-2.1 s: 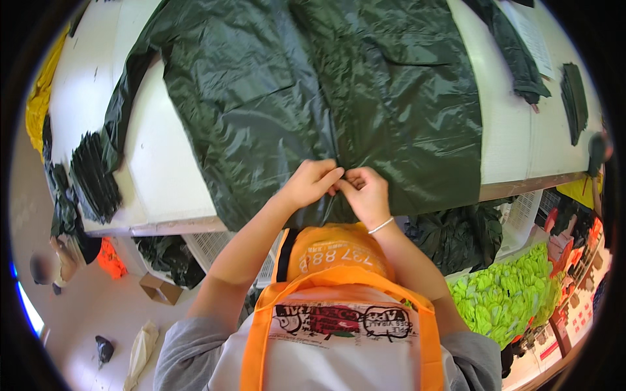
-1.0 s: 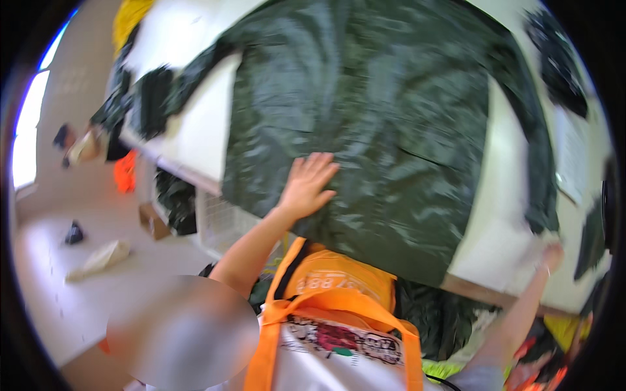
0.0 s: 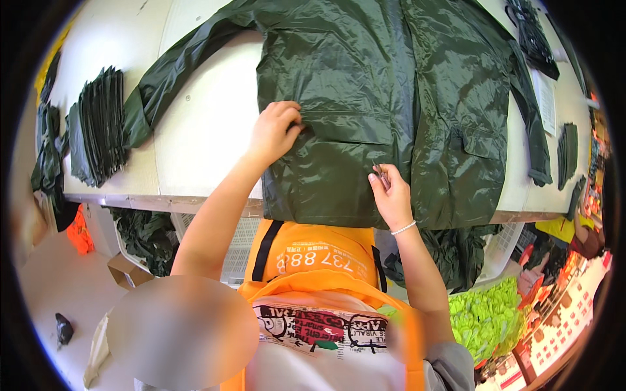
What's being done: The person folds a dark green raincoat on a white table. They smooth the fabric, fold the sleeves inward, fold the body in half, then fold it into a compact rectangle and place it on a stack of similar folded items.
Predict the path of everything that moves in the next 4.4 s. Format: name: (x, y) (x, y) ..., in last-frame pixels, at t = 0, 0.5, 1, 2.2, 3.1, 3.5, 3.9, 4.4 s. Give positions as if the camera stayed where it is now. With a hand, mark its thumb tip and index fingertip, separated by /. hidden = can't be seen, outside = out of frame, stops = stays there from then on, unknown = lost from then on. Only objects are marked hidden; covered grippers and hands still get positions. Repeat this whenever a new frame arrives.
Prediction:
dark green raincoat: (396, 83) (397, 84) (392, 75) (370, 58) (393, 79) (382, 92) (381, 88) (376, 89)
pink-handled thread snips: (379, 174) (386, 142) (326, 109) hidden (322, 155) (289, 221) (270, 209) (225, 197)
left hand: (298, 123)/(296, 118) (297, 100)/(288, 103) (298, 95)/(293, 100) (136, 130)/(122, 138) (280, 196)/(276, 185) (264, 205)/(256, 184) (262, 201)/(252, 176) (221, 153)/(230, 152)
right hand: (372, 175)/(377, 169) (379, 146)/(383, 134) (326, 118)/(334, 108) (333, 116)/(348, 123) (333, 145)/(330, 139) (311, 174)/(289, 160) (290, 180)/(274, 171) (258, 158)/(268, 134)

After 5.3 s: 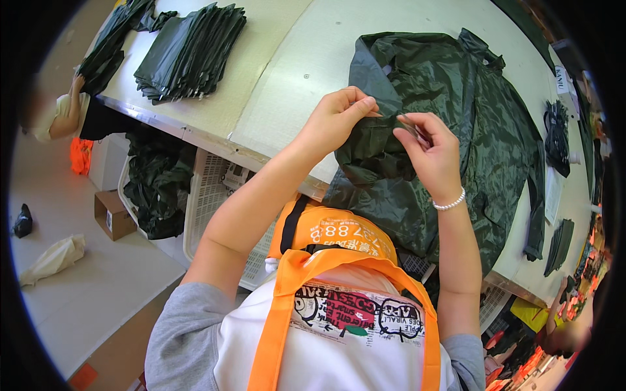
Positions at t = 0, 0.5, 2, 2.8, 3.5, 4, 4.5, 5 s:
dark green raincoat: (455, 137) (457, 136) (459, 135) (464, 143) (470, 140) (463, 143) (463, 146) (461, 140)
pink-handled thread snips: (415, 132) (409, 129) (424, 125) (429, 137) (434, 147) (400, 168) (404, 175) (456, 170)
left hand: (373, 102)/(373, 111) (382, 114)/(382, 117) (369, 99)/(366, 106) (383, 140)/(381, 108) (361, 87)/(354, 94) (355, 91)/(360, 90) (342, 96)/(354, 98) (320, 115)/(312, 122)
right hand: (396, 136)/(401, 122) (395, 128)/(398, 121) (397, 128)/(409, 112) (424, 82)/(429, 99) (416, 154)/(405, 142) (389, 168)/(377, 164) (386, 179)/(381, 170) (445, 158)/(453, 166)

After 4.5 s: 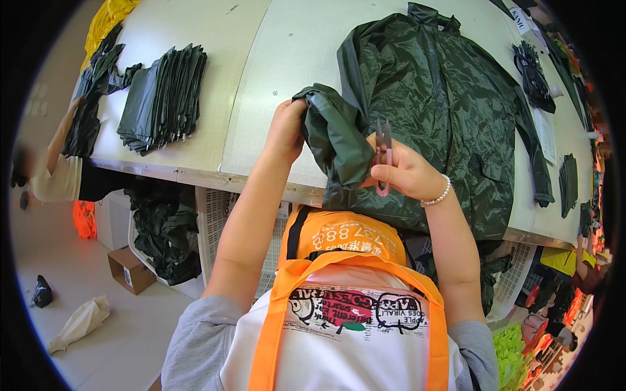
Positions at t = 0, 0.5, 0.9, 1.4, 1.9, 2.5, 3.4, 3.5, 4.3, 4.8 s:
dark green raincoat: (435, 112) (432, 107) (428, 113) (430, 116) (428, 115) (449, 137) (457, 130) (455, 130) (451, 130) (471, 136)
pink-handled thread snips: (383, 156) (436, 137) (432, 172) (393, 174) (378, 170) (487, 203) (484, 164) (481, 163) (474, 168) (510, 183)
left hand: (308, 102)/(320, 100) (291, 125)/(285, 132) (330, 159)/(329, 151) (343, 174)/(341, 169) (311, 171)/(308, 163) (412, 190)/(420, 167) (468, 148)/(455, 148) (468, 149)/(454, 148) (467, 149)/(455, 147) (494, 183)/(494, 176)
right hand: (367, 166)/(361, 159) (422, 129)/(431, 134) (414, 166)/(425, 172) (383, 178)/(389, 165) (361, 183)/(372, 167) (483, 201)/(483, 196) (485, 166)/(489, 160) (480, 167)/(484, 161) (474, 173)/(478, 167) (539, 197)/(546, 197)

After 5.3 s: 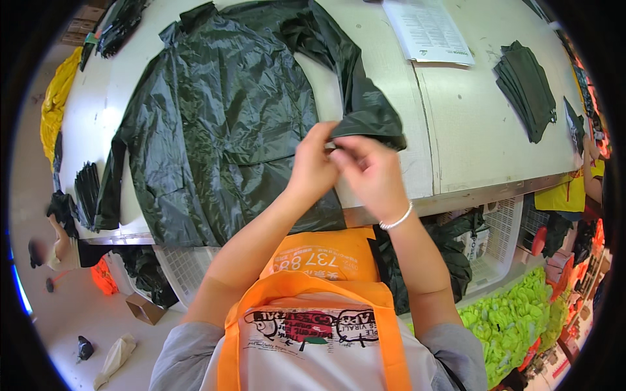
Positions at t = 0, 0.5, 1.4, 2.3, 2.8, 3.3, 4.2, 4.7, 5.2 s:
dark green raincoat: (220, 122) (206, 130) (195, 134) (189, 136) (189, 137) (189, 139) (189, 137) (187, 139) (193, 135)
pink-handled thread snips: (342, 151) (351, 151) (323, 145) (311, 165) (312, 168) (310, 169) (327, 171) (364, 152) (365, 155)
left hand: (346, 155)/(339, 124) (275, 167)/(259, 131) (283, 170)/(281, 160) (288, 174)/(286, 161) (291, 173)/(286, 161) (288, 172)/(286, 161) (257, 122)/(251, 107) (254, 151)/(266, 153) (278, 147)/(291, 140)
right hand: (339, 154)/(339, 147) (322, 160)/(324, 149) (314, 161)/(322, 139) (298, 175)/(304, 161) (298, 175)/(305, 162) (298, 178)/(302, 163) (306, 171)/(310, 155) (335, 155)/(338, 160) (337, 146)/(341, 137)

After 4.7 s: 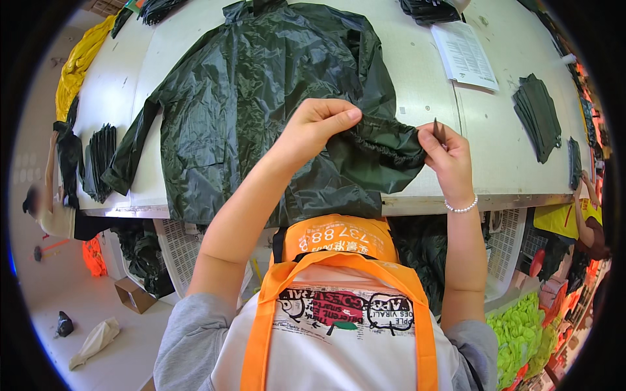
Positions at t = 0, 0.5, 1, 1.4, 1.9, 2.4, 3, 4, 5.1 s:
pink-handled thread snips: (439, 136) (442, 137) (416, 125) (422, 99) (396, 127) (397, 124) (432, 146) hidden (443, 166)
left hand: (357, 116)/(361, 123) (366, 123)/(376, 119) (367, 126)/(378, 127) (379, 128)/(376, 123) (368, 96)/(370, 100) (369, 99)/(370, 103) (261, 234)/(258, 205) (332, 113)/(327, 117) (401, 148)/(396, 155)
right hand: (418, 135)/(415, 141) (421, 128)/(424, 121) (399, 130)/(399, 137) (409, 99)/(403, 109) (387, 133)/(398, 124) (387, 125)/(396, 118) (407, 132)/(420, 127) (402, 151)/(425, 156) (420, 159)/(424, 149)

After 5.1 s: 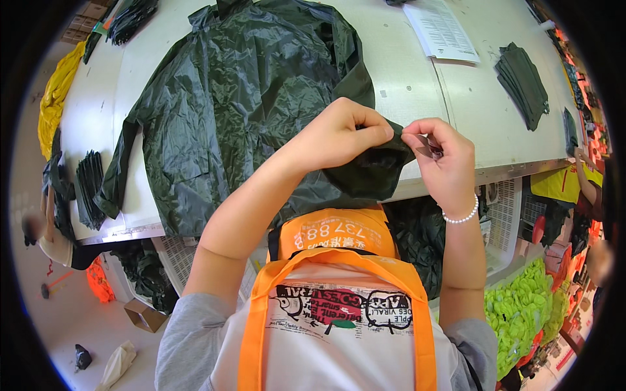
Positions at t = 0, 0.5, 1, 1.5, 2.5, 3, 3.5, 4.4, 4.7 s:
dark green raincoat: (235, 112) (233, 112) (232, 113) (233, 112) (232, 110) (237, 107) (241, 110) (247, 109) (239, 110)
pink-handled thread snips: (431, 149) (425, 132) (420, 131) (409, 127) (422, 137) (405, 181) (404, 169) (402, 175) (463, 173)
left hand: (386, 136)/(381, 143) (389, 125)/(388, 127) (379, 106)/(378, 107) (383, 108)/(382, 108) (374, 104)/(372, 106) (312, 201)/(301, 168) (362, 179)/(370, 170) (369, 179)/(378, 171) (245, 183)/(230, 164)
right hand: (407, 144)/(410, 133) (413, 129)/(411, 118) (409, 137)/(417, 126) (396, 130)/(405, 120) (392, 145)/(400, 127) (407, 164)/(396, 150) (396, 174)/(397, 163) (388, 183)/(392, 163) (462, 178)/(465, 161)

